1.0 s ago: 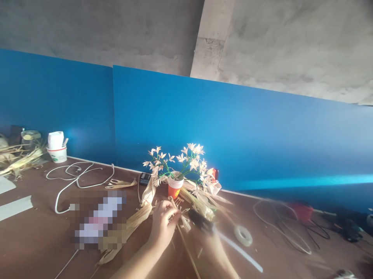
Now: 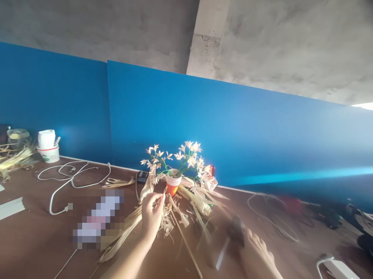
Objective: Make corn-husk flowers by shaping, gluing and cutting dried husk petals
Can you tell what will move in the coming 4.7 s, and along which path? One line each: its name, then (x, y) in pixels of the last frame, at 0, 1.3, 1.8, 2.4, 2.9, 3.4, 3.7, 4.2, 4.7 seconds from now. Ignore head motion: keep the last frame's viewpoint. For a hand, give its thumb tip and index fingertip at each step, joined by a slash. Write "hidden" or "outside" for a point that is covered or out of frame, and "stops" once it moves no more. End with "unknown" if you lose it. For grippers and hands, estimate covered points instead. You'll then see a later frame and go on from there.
small corn-husk flower: (164, 195) (175, 204) (175, 205) (176, 205) (175, 206) (178, 203) stops
left hand: (163, 196)/(164, 197) (170, 208)/(173, 211) (172, 209)/(174, 212) (172, 208)/(174, 213) (172, 208)/(175, 213) (180, 206)/(181, 213) (180, 208)/(177, 204) (175, 206)/(174, 210) (180, 206)/(177, 214)
right hand: (249, 247)/(242, 234) (183, 204)/(179, 202) (182, 203)/(178, 207) (182, 205)/(178, 206) (181, 204)/(177, 204) (180, 199)/(178, 200) (182, 197)/(181, 204) (180, 199)/(181, 205) (179, 203)/(179, 206)

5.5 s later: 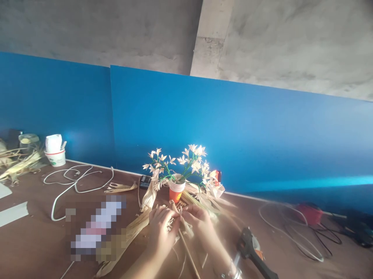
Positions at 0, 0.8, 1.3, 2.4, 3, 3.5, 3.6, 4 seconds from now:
black hot glue gun: (251, 248) (251, 248) (251, 248) (251, 248) (251, 248) (249, 248) (249, 248) (220, 224)
small corn-husk flower: (180, 214) (179, 215) (178, 215) (179, 216) (176, 210) (174, 202) (174, 203) (178, 206)
left hand: (177, 215)/(179, 219) (176, 218)/(179, 222) (176, 218)/(179, 223) (176, 218)/(179, 222) (173, 213)/(177, 216) (176, 207)/(175, 208) (177, 206)/(176, 209) (180, 209)/(179, 215)
right hand: (182, 212)/(182, 213) (185, 215)/(184, 218) (185, 215)/(184, 218) (186, 217)/(179, 207) (189, 209)/(186, 195) unknown

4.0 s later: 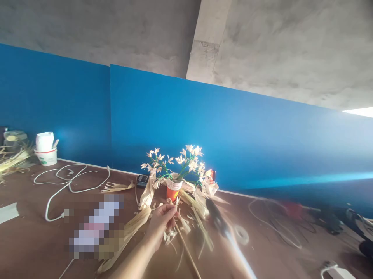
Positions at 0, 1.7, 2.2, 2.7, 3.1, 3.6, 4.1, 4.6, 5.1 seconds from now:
black hot glue gun: (216, 217) (191, 207) (184, 212) stops
right hand: (206, 221)/(207, 215) (182, 211)/(184, 216) (180, 216)/(180, 220) (179, 216)/(179, 218) (179, 215)/(179, 220) (179, 216)/(180, 221) (178, 215)/(180, 221) (179, 216)/(180, 221) (179, 215)/(178, 218)

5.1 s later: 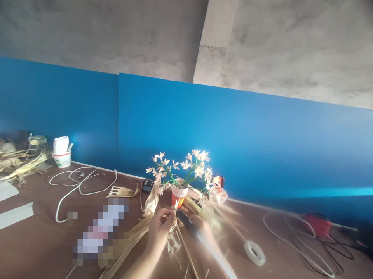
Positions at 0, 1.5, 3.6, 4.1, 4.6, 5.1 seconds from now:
black hot glue gun: (186, 222) (187, 222) (191, 217) (185, 222) stops
left hand: (177, 212)/(175, 217) (177, 212)/(175, 216) (167, 209)/(167, 211) (168, 210)/(169, 212) stops
right hand: (184, 225)/(183, 228) (185, 228)/(187, 235) (187, 221)/(186, 219) (182, 227)/(179, 224) (182, 228)/(180, 228) (182, 227)/(181, 228)

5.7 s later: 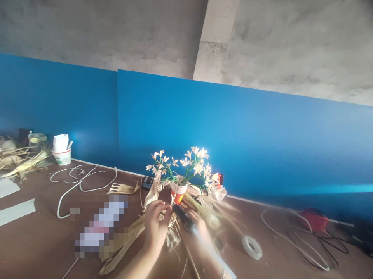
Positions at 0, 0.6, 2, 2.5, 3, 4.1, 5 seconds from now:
black hot glue gun: (184, 219) (184, 218) (201, 216) (226, 233) (250, 248) (254, 251) (254, 251)
small corn-husk flower: (172, 201) (172, 202) (176, 209) (175, 205) (170, 199) (173, 202) (177, 209)
left hand: (168, 207)/(170, 209) (168, 207)/(169, 208) (173, 208)/(174, 212) (174, 210)/(174, 212) (170, 205)/(169, 207) (171, 207)/(171, 210) (174, 213)/(177, 216)
right hand: (181, 224)/(179, 222) (184, 226)/(181, 225) (190, 232)/(194, 240) unknown

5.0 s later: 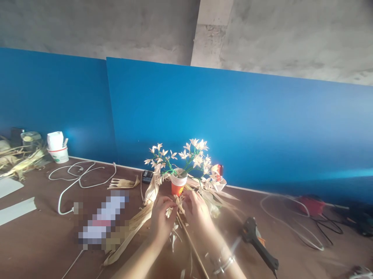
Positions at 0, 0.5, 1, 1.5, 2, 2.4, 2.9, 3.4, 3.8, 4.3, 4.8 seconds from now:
right hand: (188, 200)/(182, 198) (187, 201)/(181, 199) (185, 202)/(181, 197) (185, 195)/(184, 197) (184, 196)/(184, 201) (185, 194)/(183, 196) (183, 198)/(183, 209) (182, 197)/(183, 210) (177, 205)/(181, 210) (178, 204)/(183, 211) (192, 200)/(192, 204)

